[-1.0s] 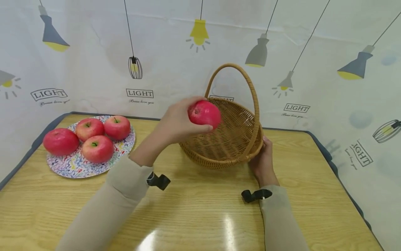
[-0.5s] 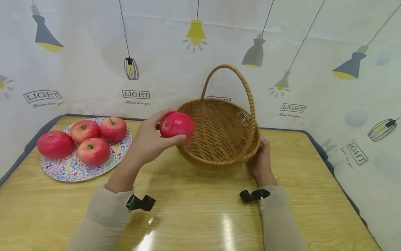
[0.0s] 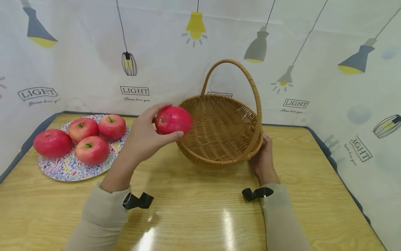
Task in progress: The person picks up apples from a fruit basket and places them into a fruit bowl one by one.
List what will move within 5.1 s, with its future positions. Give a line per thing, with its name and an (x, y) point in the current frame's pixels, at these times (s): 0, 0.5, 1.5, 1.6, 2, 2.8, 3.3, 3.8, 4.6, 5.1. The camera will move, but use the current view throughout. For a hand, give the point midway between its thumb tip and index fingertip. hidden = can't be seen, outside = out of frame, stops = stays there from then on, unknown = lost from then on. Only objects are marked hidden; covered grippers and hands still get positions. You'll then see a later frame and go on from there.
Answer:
red apple: (174, 121) (159, 120) (160, 128) (161, 130) (162, 132) (154, 129) (145, 126) (135, 127) (126, 129) (126, 130)
left hand: (179, 118) (166, 116) (166, 126) (167, 127) (168, 129) (159, 125) (150, 124) (142, 123) (134, 126) (133, 128)

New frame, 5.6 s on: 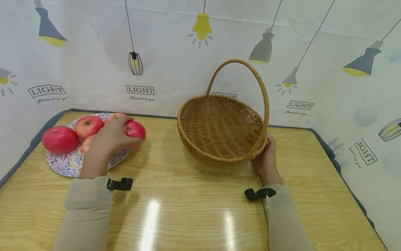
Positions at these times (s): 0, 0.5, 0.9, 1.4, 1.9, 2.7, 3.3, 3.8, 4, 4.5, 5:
red apple: (134, 132) (136, 133) (135, 133) (138, 135) (136, 133) (133, 130) (132, 129) (134, 129) (130, 130) (118, 138) hidden
left hand: (141, 129) (142, 130) (142, 130) (144, 132) (143, 130) (141, 128) (139, 127) (141, 126) (137, 127) (128, 135) unknown

